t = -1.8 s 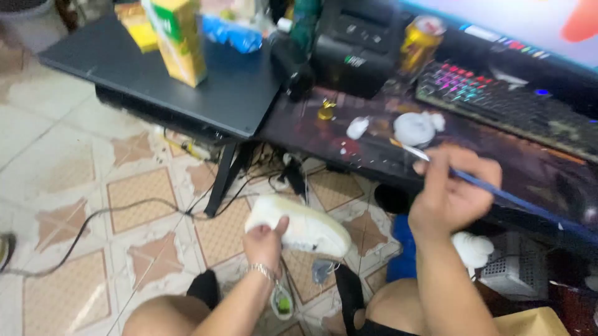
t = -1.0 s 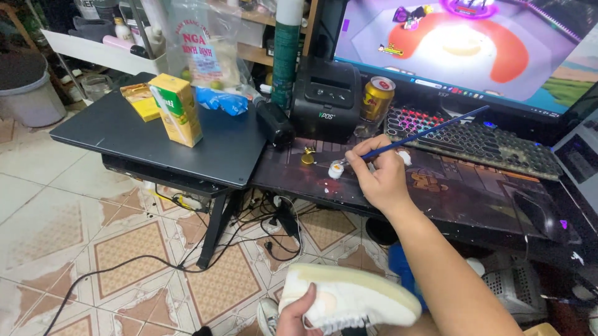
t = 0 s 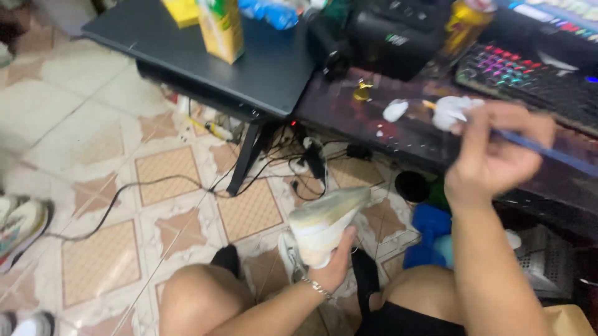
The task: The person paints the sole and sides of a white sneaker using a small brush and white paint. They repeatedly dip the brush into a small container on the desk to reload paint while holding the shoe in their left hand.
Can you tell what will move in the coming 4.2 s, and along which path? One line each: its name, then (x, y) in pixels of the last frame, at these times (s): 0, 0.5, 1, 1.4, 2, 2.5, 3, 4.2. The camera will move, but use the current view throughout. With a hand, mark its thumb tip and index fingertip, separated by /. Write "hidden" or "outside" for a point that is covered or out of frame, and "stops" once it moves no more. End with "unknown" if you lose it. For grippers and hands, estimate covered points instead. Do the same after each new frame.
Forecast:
white sneaker with yellowed sole: (324, 225) (314, 214) (311, 215) (310, 214) (307, 211) (302, 209) stops
blue-handled paintbrush: (519, 141) (388, 258) (369, 254) (359, 259) (343, 264) (340, 268) stops
left hand: (353, 231)/(345, 210) (356, 234)/(346, 209) (343, 229)/(347, 213) (340, 233)/(351, 214) (329, 235)/(345, 210) (311, 239)/(328, 209) (301, 242)/(325, 207) (304, 236)/(314, 225)
right hand: (484, 109)/(500, 124) (344, 231)/(355, 239) (323, 228)/(337, 236) (316, 230)/(328, 241) (307, 235)/(319, 247) (299, 240)/(311, 248) (300, 235)/(311, 243) (302, 234)/(313, 245)

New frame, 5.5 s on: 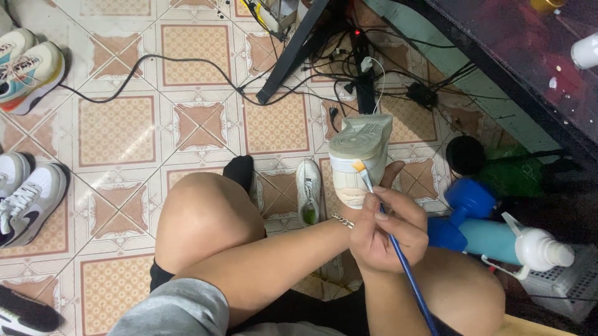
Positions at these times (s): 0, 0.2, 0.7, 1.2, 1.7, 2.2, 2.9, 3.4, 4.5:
blue-handled paintbrush: (401, 255) (406, 256) (423, 260) (432, 263) (445, 264) (467, 260) (460, 264) (467, 261) (483, 249)
left hand: (374, 178)/(393, 180) (383, 177)/(402, 182) (397, 194)/(398, 167) (398, 196)/(399, 169) (398, 190)/(402, 166) (402, 196)/(401, 175) (399, 199)/(402, 178) (399, 193)/(401, 175) (405, 177)/(405, 173)
right hand: (373, 195)/(381, 215) (376, 192)/(384, 216) (394, 206)/(404, 227) (387, 202)/(392, 219) (397, 199)/(411, 218) (404, 196)/(422, 215) (400, 198)/(416, 216) (412, 196)/(426, 213) (429, 183)/(440, 208)

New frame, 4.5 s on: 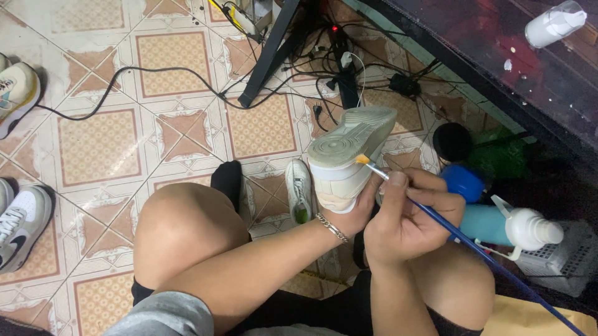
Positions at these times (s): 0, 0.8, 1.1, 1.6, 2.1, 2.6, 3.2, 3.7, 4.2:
blue-handled paintbrush: (460, 234) (444, 248) (444, 245) (467, 234) (467, 235) (449, 256) (468, 238) (456, 245) (478, 239)
left hand: (385, 169)/(386, 165) (382, 176)/(384, 165) (378, 184)/(391, 175) (389, 170)/(382, 151) (384, 169)/(378, 150) (375, 182)/(376, 164) (380, 174)/(371, 152) (379, 180)/(371, 160) (387, 176)/(379, 153)
right hand: (404, 173)/(417, 197) (380, 184)/(401, 206) (378, 180)/(402, 195) (399, 168)/(412, 192) (400, 171)/(411, 195) (366, 185)/(381, 209) (396, 170)/(410, 195) (383, 171)/(396, 195) (407, 165)/(415, 190)

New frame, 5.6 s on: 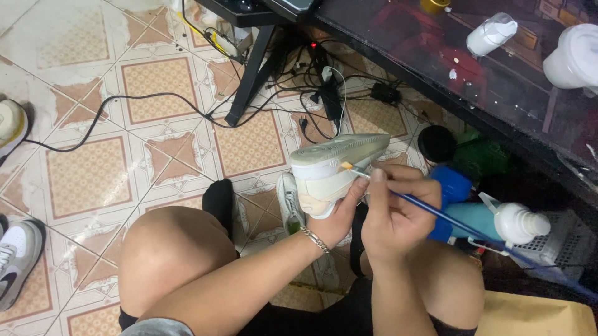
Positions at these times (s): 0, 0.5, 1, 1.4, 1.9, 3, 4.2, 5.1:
white sneaker with yellowed sole: (333, 171) (334, 170) (334, 173) (345, 176) (332, 168) (315, 204) (311, 190) (310, 191)
blue-handled paintbrush: (457, 224) (457, 224) (478, 232) outside outside outside (436, 229) (422, 241)
left hand: (369, 179)/(355, 159) (369, 182)/(359, 161) (381, 177)/(355, 163) (357, 169)/(330, 198) (345, 183)/(334, 162) (334, 135)/(307, 166) (331, 133)/(334, 146) (330, 133)/(334, 146)
right hand: (380, 170)/(391, 187) (374, 172)/(389, 190) (402, 165)/(409, 185) outside outside outside (355, 196)/(371, 212) (332, 219)/(354, 233)

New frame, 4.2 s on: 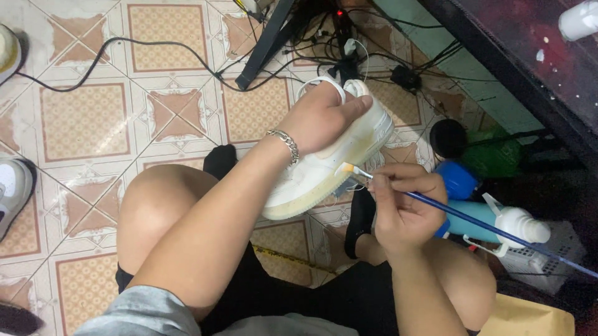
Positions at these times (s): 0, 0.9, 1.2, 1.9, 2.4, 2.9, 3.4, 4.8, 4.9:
blue-handled paintbrush: (465, 217) (450, 228) (448, 232) (443, 238) (451, 231) (458, 225) (453, 232) (468, 232) (463, 233)
left hand: (363, 103)/(361, 118) (362, 103)/(361, 118) (362, 102)/(361, 119) (362, 102)/(360, 120) (363, 107)/(361, 124) (364, 111)/(361, 125) (366, 116)/(363, 130) (366, 121)/(361, 136) (367, 120)/(361, 136)
right hand: (381, 174)/(396, 192) (354, 194)/(375, 211) (349, 198)/(368, 212) (344, 200)/(364, 215) (353, 193)/(371, 208) (372, 181)/(386, 200) (358, 191)/(376, 207) (378, 179)/(390, 197) (370, 181)/(384, 199)

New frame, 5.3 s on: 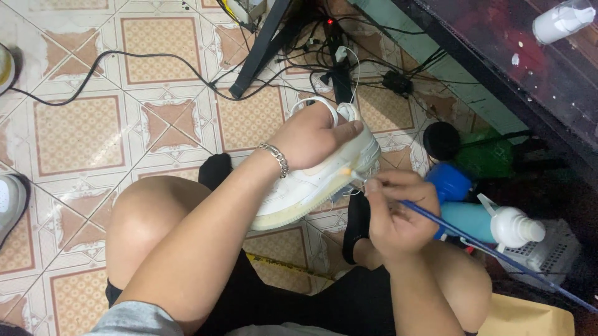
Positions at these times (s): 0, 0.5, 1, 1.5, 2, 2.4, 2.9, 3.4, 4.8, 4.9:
blue-handled paintbrush: (460, 233) (466, 230) (464, 229) (474, 231) (458, 233) (456, 232) (454, 235) (451, 233) (449, 235) (448, 240)
right hand: (370, 176)/(382, 195) (385, 172)/(394, 188) (377, 175)/(390, 196) (389, 170)/(396, 187) (368, 175)/(378, 194) (366, 173)/(377, 190) (359, 180)/(368, 196) stops

